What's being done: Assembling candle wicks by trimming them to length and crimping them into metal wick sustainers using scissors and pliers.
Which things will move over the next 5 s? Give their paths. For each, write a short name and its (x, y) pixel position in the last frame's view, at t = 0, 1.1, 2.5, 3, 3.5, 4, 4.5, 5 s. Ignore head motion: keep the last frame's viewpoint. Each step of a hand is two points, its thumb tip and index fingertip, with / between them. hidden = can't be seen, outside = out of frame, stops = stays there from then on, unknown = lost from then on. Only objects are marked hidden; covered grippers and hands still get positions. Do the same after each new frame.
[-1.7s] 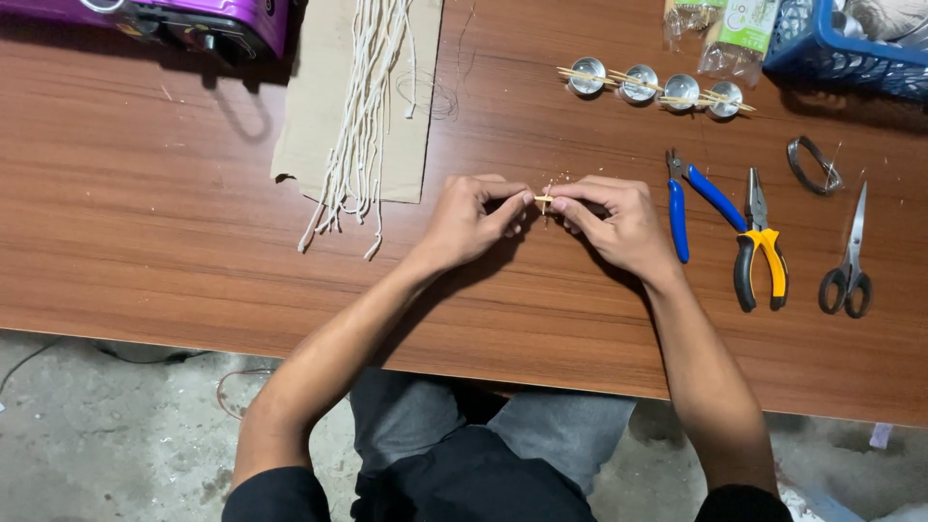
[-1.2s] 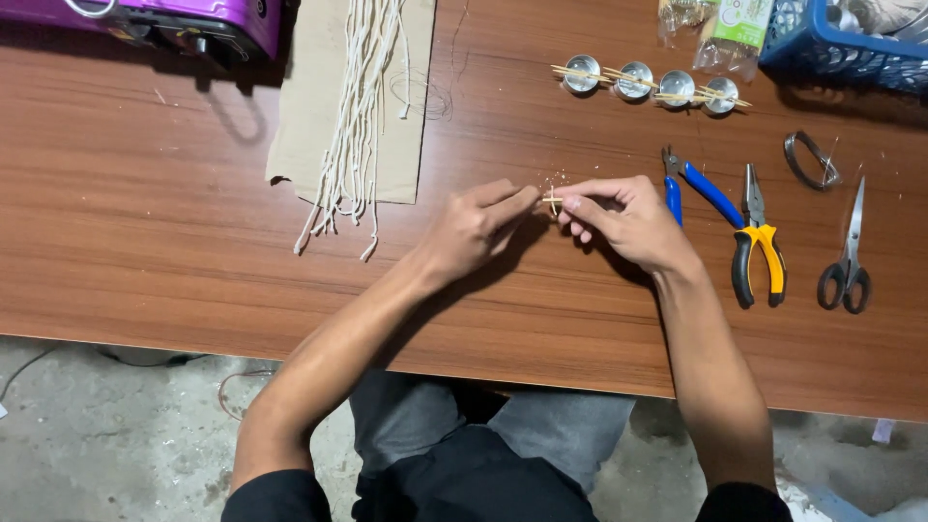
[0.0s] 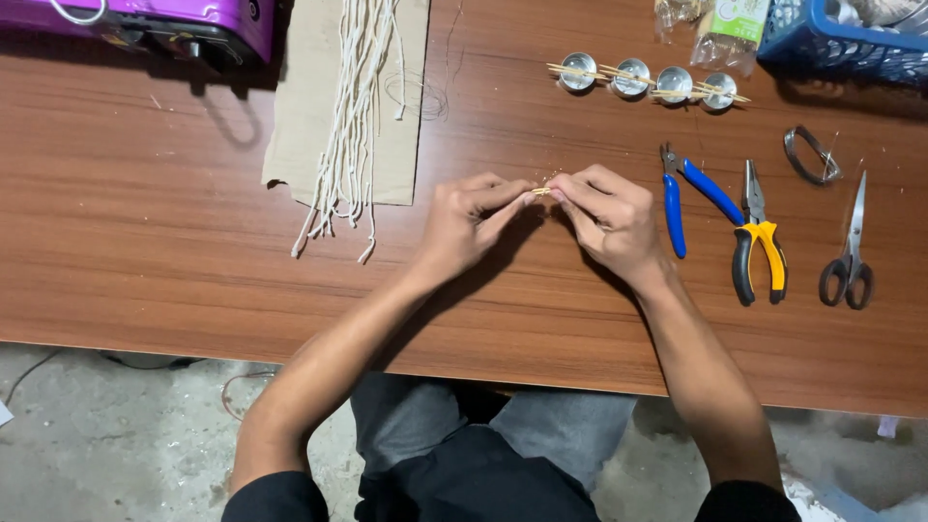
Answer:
wire-bound pair of wooden toothpicks: (539, 191) (536, 196) (530, 190) (526, 175) (521, 186) (522, 190) (524, 194) (526, 197)
left hand: (534, 203)/(544, 190) (518, 210)/(520, 201) (513, 208)/(504, 203) (514, 194)/(504, 198) (516, 202)/(509, 201) (516, 203)/(514, 200) stops
right hand: (553, 188)/(543, 184) (543, 192)/(533, 186) (703, 130)/(704, 129) (551, 196)/(549, 189) (537, 197)/(541, 167) (532, 206)/(530, 174) (542, 202)/(536, 181) (541, 204)/(530, 185)

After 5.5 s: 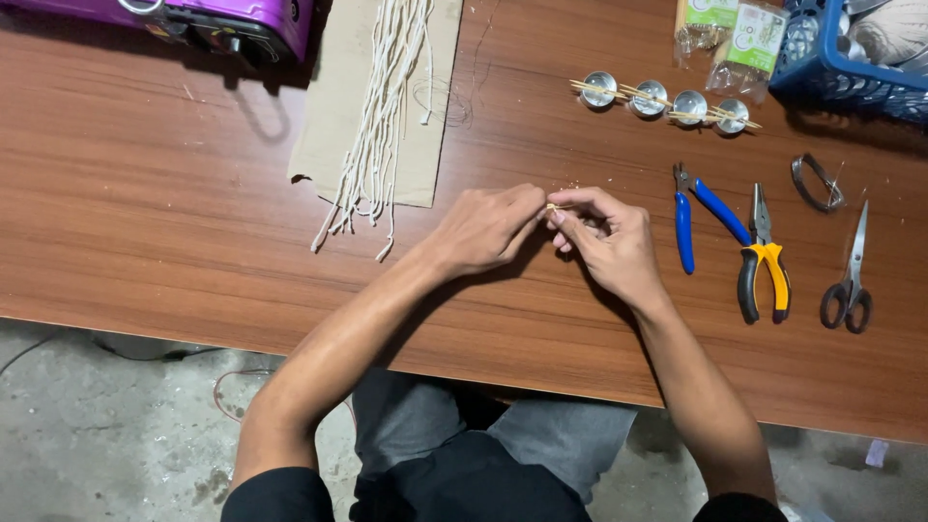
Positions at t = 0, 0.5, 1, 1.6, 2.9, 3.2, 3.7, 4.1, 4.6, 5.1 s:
wire-bound pair of wooden toothpicks: (550, 207) (551, 209) (555, 210) (555, 223) (553, 237) (555, 238) (557, 231) (548, 207) (541, 211) (546, 231)
left hand: (537, 217)/(541, 213) (534, 219)/(536, 224) (537, 218)/(533, 227) (537, 223)/(532, 236) (543, 242)/(531, 247) (544, 244)/(541, 246) (545, 234)/(530, 244) (537, 209)/(521, 234) (524, 216)/(511, 241) (535, 226)/(513, 252)
right hand: (556, 213)/(548, 196) (557, 211)/(550, 202) (558, 214)/(552, 205) (558, 211)/(553, 212) (565, 239)/(560, 233) (563, 237)/(564, 235) (574, 229)/(570, 222) (563, 225)/(557, 219) (555, 212)/(547, 207) (561, 227)/(564, 226)

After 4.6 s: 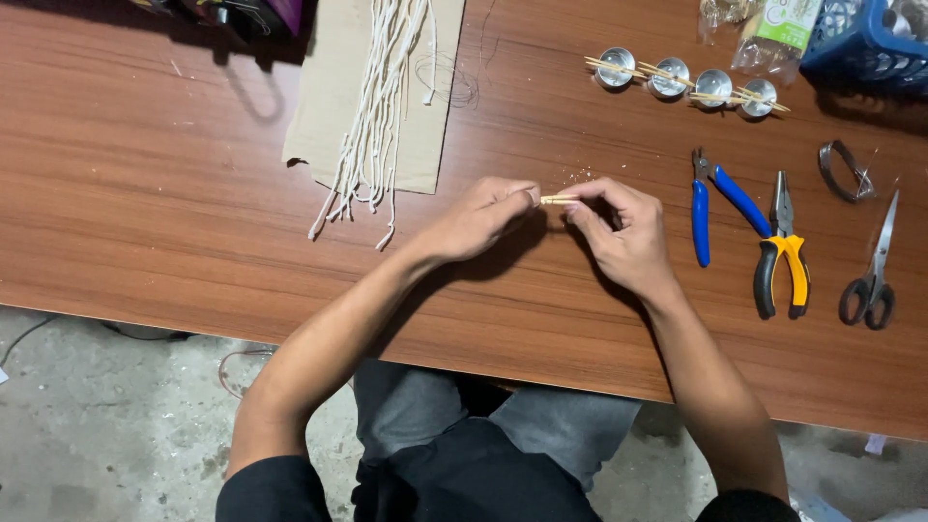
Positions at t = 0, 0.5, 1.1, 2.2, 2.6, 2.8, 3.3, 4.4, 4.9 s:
wire-bound pair of wooden toothpicks: (550, 200) (554, 221) (549, 196) (557, 218) (561, 209) (557, 206) (554, 207) (553, 196) (551, 197)
left hand: (531, 206)/(518, 232) (543, 216)/(519, 242) (536, 194)/(532, 228) (540, 216)/(537, 238) (548, 211)/(550, 229) (547, 211)/(547, 228) (547, 209)/(537, 231) (540, 199)/(529, 227) (538, 194)/(531, 222)
right hand: (564, 201)/(556, 196) (571, 217)/(574, 216) (565, 206)/(557, 204) (569, 226)/(560, 213) (576, 210)/(565, 206) (568, 210)/(563, 205) (561, 212)/(554, 204) (561, 214)/(566, 205) (565, 218)/(555, 214)

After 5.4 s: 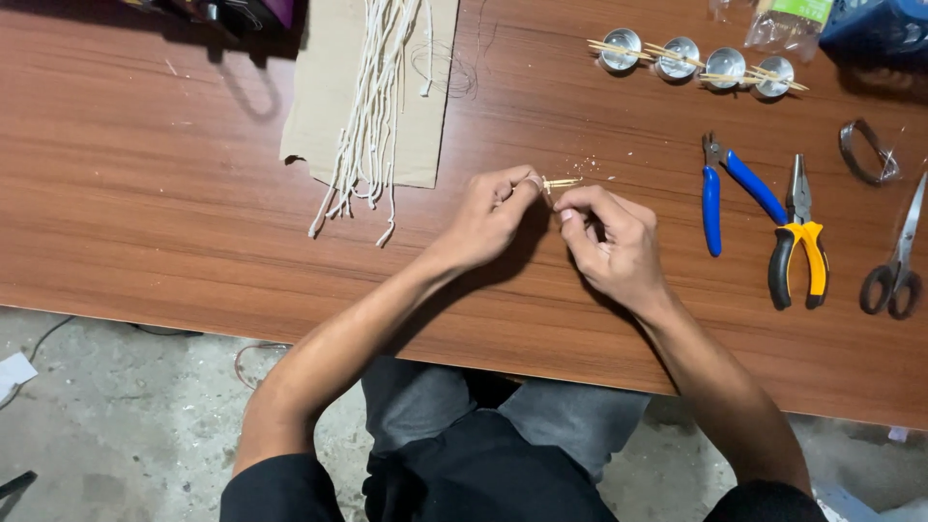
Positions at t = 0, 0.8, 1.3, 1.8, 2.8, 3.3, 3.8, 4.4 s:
wire-bound pair of wooden toothpicks: (552, 184) (555, 202) (555, 201) (554, 204) (564, 196) (562, 198) (557, 185) (561, 194)
left hand: (539, 181)/(532, 212) (543, 200)/(523, 224) (549, 199)/(532, 226) (548, 199)/(531, 230) (560, 194)/(554, 213) (556, 194)/(554, 217) (547, 188)/(545, 210) (551, 195)/(543, 216)
right hand: (567, 210)/(557, 213) (561, 205)/(550, 196) (562, 202)/(555, 198) (556, 207)/(552, 198) (573, 199)/(563, 196) (569, 201)/(563, 197) (597, 192)/(586, 168) (562, 204)/(555, 186)

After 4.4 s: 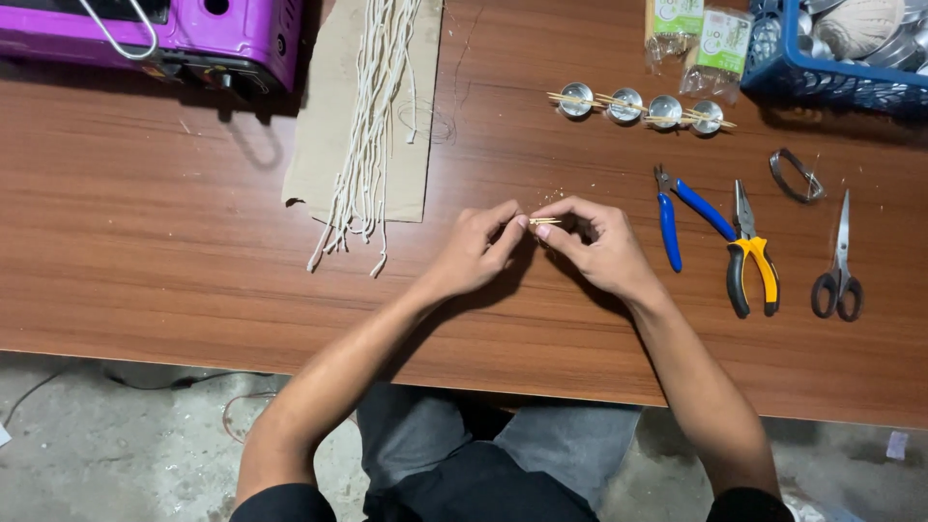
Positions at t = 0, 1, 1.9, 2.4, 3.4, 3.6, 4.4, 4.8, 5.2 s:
blue-handled wire cutters: (680, 209) (679, 206) (597, 256) (587, 250) (579, 249) (579, 251) (685, 200) (675, 187) (671, 188)
right hand: (535, 229)/(528, 213) (652, 224)/(700, 181) (591, 256)/(578, 247) (584, 251)/(575, 246) (586, 237)/(590, 258) (580, 238)/(587, 261) (661, 201)/(687, 193) (651, 188)/(683, 162) (646, 194)/(681, 159)

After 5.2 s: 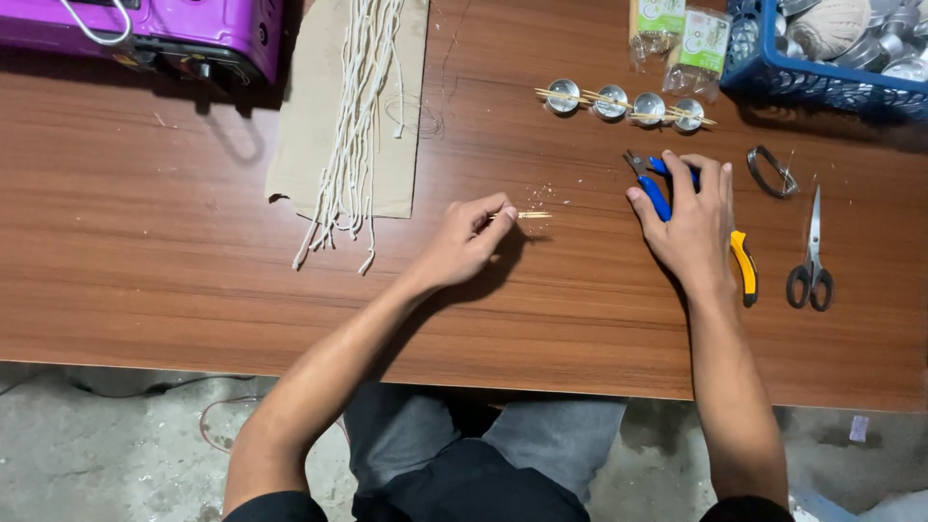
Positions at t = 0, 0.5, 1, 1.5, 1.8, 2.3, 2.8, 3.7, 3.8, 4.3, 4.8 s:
wire-bound pair of wooden toothpicks: (522, 215) (519, 215) (517, 214) (502, 192) (499, 191) (497, 190) (503, 195) (503, 198) (503, 197) (507, 200) (512, 210)
yellow and black needle-nose pliers: (735, 244) (725, 244) (785, 249) (562, 239) (547, 241) (532, 240) (523, 240) (529, 245) (527, 244) (597, 217) (606, 205)
left hand: (512, 215)/(506, 234) (510, 210)/(493, 236) (508, 209)/(495, 236) (489, 191)/(493, 219) (487, 188)/(489, 219) (488, 189)/(490, 218) (497, 194)/(497, 222) (505, 191)/(503, 222) (505, 193)/(503, 223) (500, 200)/(498, 227) (507, 210)/(502, 236)
right hand: (632, 191)/(666, 156) (711, 257)/(749, 245) (804, 268)/(772, 247) (589, 251)/(554, 238) (567, 256)/(554, 270) (563, 240)/(568, 269) (555, 243)/(559, 271) (557, 254)/(540, 271) (555, 253)/(541, 273) (617, 234)/(614, 252) (610, 224)/(627, 226)

